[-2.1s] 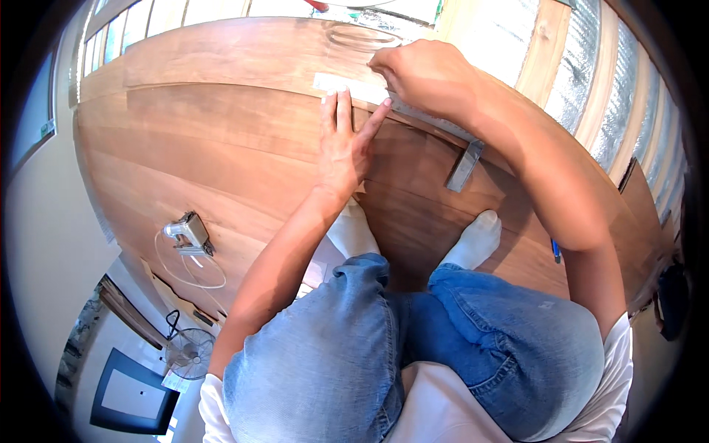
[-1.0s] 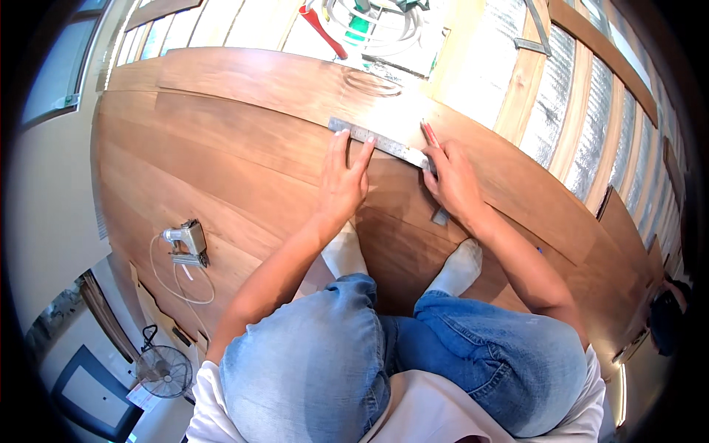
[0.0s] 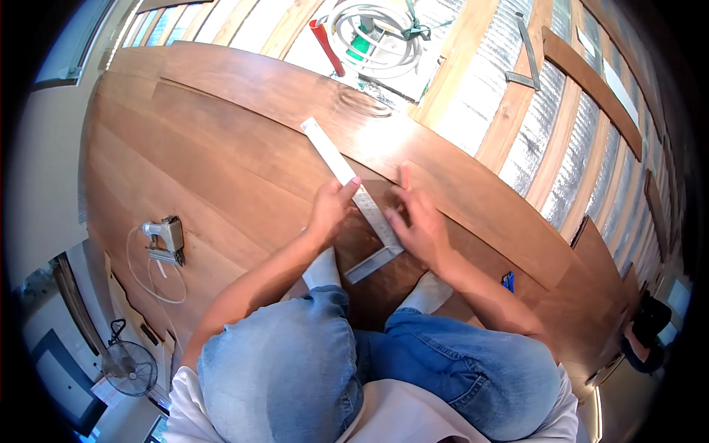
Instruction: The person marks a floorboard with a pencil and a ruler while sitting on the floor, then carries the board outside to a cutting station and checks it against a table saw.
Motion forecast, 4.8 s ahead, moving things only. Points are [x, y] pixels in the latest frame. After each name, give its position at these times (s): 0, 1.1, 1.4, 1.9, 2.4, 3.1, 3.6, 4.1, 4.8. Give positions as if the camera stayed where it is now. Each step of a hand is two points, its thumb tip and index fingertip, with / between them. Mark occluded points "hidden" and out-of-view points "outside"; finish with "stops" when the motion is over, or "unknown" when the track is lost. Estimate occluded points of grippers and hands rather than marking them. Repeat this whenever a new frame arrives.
long brown wooden floorboard: [382, 138] [345, 158] [346, 162] [342, 153] [339, 145] [339, 143] [340, 142] [338, 138] [329, 131]
steel try square ruler: [368, 207] [255, 206] [257, 181] [261, 180] [259, 180] [259, 182] [258, 182] [260, 178] [266, 213]
red carpenter pencil: [405, 177] [446, 179] [442, 182] [444, 180] [445, 178] [443, 177] [444, 177] [444, 174] [447, 164]
left hand: [357, 177]/[361, 188] [309, 170]/[303, 158] [318, 154]/[313, 138] [318, 151]/[314, 136] [316, 151]/[311, 135] [312, 154]/[307, 138] [313, 152]/[310, 135] [316, 147]/[313, 131] [271, 228]/[260, 209]
right hand: [388, 220]/[394, 193] [413, 252]/[439, 176] [409, 254]/[432, 179] unknown

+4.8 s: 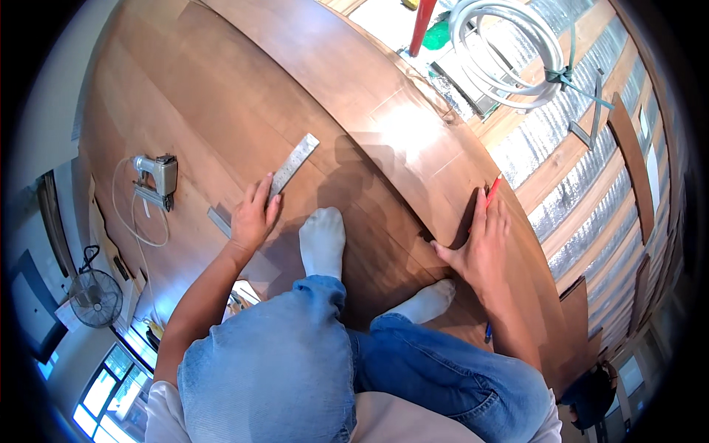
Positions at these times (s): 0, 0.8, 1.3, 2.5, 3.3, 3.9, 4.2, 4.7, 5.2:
long brown wooden floorboard: [388, 116] [382, 118] [375, 90] [375, 90] [375, 90] [375, 90] [375, 90] [393, 125] [397, 130]
steel try square ruler: [279, 179] [306, 151] [308, 148] [308, 150] [306, 150] [307, 150] [302, 149] [281, 159] [307, 133]
red carpenter pencil: [492, 193] [489, 188] [458, 172] [381, 122] [373, 119] [373, 115] [405, 117] [496, 197] [498, 201]
left hand: [281, 196]/[273, 172] [304, 168]/[303, 136] [302, 168]/[306, 134] [298, 172]/[305, 134] [298, 170]/[304, 134] [298, 169]/[303, 135] [296, 170]/[298, 134] [280, 179]/[269, 147] [309, 149]/[301, 121]
right hand: [442, 244]/[483, 190] [441, 231]/[481, 181] [445, 179]/[447, 161] [375, 126]/[371, 110] [368, 121]/[366, 110] [370, 117]/[368, 113] [387, 121]/[381, 104] [440, 234]/[490, 185] [442, 246]/[494, 193]

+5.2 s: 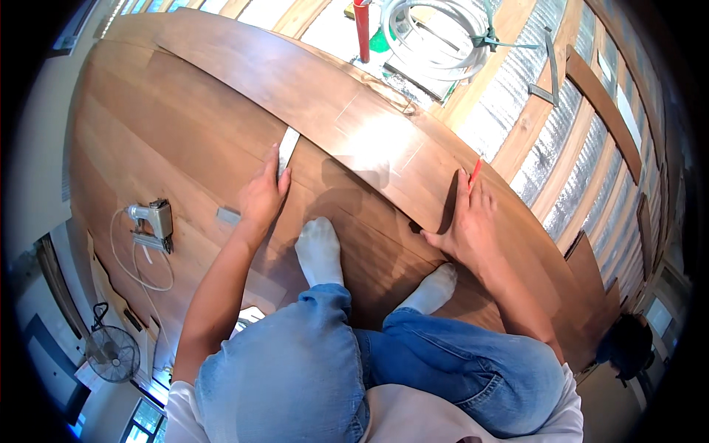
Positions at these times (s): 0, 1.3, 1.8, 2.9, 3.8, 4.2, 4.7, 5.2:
long brown wooden floorboard: [360, 131] [310, 107] [313, 123] [315, 121] [316, 117] [313, 112] [313, 106] [324, 106]
steel try square ruler: [284, 155] [265, 166] [255, 173] [252, 149] [250, 144] [250, 146] [254, 134] [252, 148]
red carpenter pencil: [474, 175] [506, 186] hidden [495, 195] [492, 194] stops
left hand: [289, 169]/[275, 145] [311, 136]/[323, 129] [283, 151]/[307, 137] [303, 132]/[297, 120] [314, 125]/[303, 111] [317, 129]/[303, 113] [321, 117]/[302, 94] [316, 130]/[313, 117]
right hand: [432, 231]/[468, 169] [457, 250]/[489, 175] [448, 257]/[480, 186] [449, 258]/[475, 177] [447, 260]/[476, 184] [444, 255]/[467, 177] [439, 254]/[458, 178] [448, 252]/[477, 183]

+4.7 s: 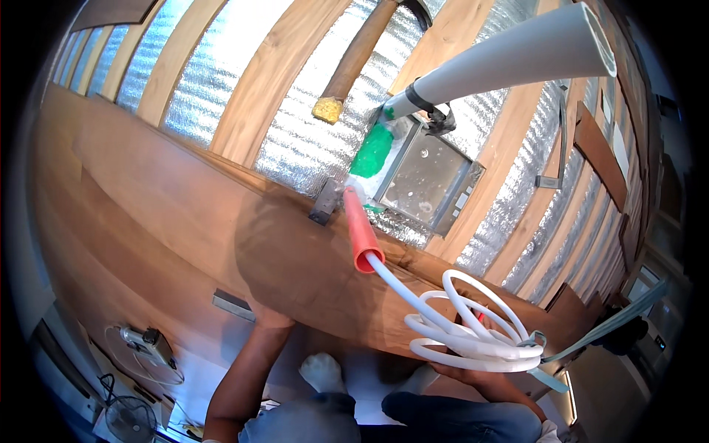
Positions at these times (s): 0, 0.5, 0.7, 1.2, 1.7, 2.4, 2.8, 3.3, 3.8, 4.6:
long brown wooden floorboard: [294, 266] [308, 276] [325, 303] [368, 326] [361, 324] [351, 372] stops
steel try square ruler: [235, 305] [235, 307] [231, 311] [282, 330] [295, 319] [297, 316] [295, 312] [293, 308] stops
red carpenter pencil: [482, 319] [479, 311] [484, 300] [477, 273] [476, 273] [464, 297] [440, 310] [404, 298] [347, 279] [344, 281]
left hand: [303, 264]/[274, 233] [298, 272]/[291, 252] [293, 271]/[289, 255] [282, 334]/[267, 318] [294, 310]/[287, 292] [297, 302]/[292, 280] stops
right hand: [430, 366]/[451, 310] [438, 360]/[469, 310] [441, 348]/[471, 298] [438, 317]/[467, 273] [435, 310]/[464, 273] [452, 305]/[449, 288] [435, 316]/[431, 297] [397, 302]/[383, 289] [343, 286]/[333, 267] [342, 287]/[335, 270]

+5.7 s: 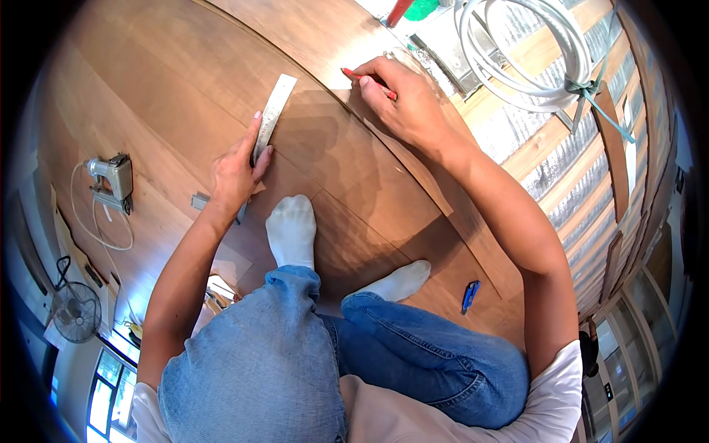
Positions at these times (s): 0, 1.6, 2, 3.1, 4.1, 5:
long brown wooden floorboard: [357, 86] [398, 110] [402, 108] [470, 237] outside outside
steel try square ruler: [266, 131] [271, 141] [296, 190] [296, 190] hidden hidden
red carpenter pencil: [369, 84] [499, 194] [504, 195] hidden hidden hidden
left hand: [269, 149]/[259, 112] [268, 147]/[252, 106] [305, 106]/[314, 75] [423, 160]/[436, 130] unknown
right hand: [362, 82]/[359, 74] [448, 232]/[501, 187] [450, 228]/[504, 189] [441, 319]/[454, 306] outside outside

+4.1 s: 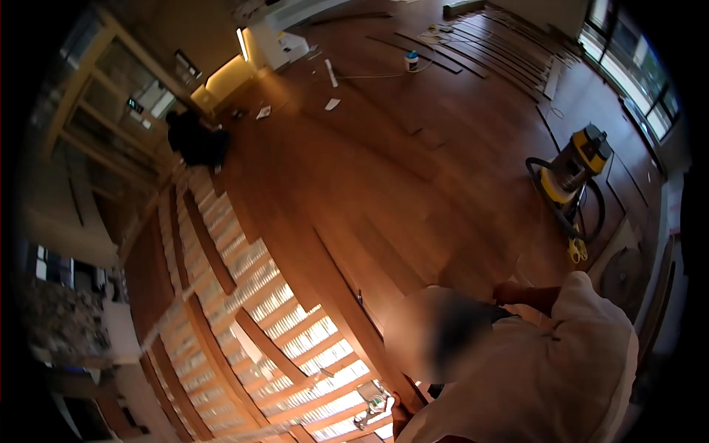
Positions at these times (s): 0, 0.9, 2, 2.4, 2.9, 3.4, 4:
long brown wooden floorboard: [354, 305] [424, 219] [424, 93] [412, 89] [384, 66] [357, 47] [342, 40]
left hand: [391, 394]/[405, 385] [433, 260]/[441, 270] [428, 103]/[438, 113] [421, 98]/[433, 106] [392, 72]/[405, 75] [370, 49]/[379, 51] [351, 39]/[358, 42]
right hand: [494, 304]/[494, 301] [542, 105]/[536, 102] outside outside [441, 50]/[444, 53] [413, 24]/[415, 25] [388, 15]/[389, 15]

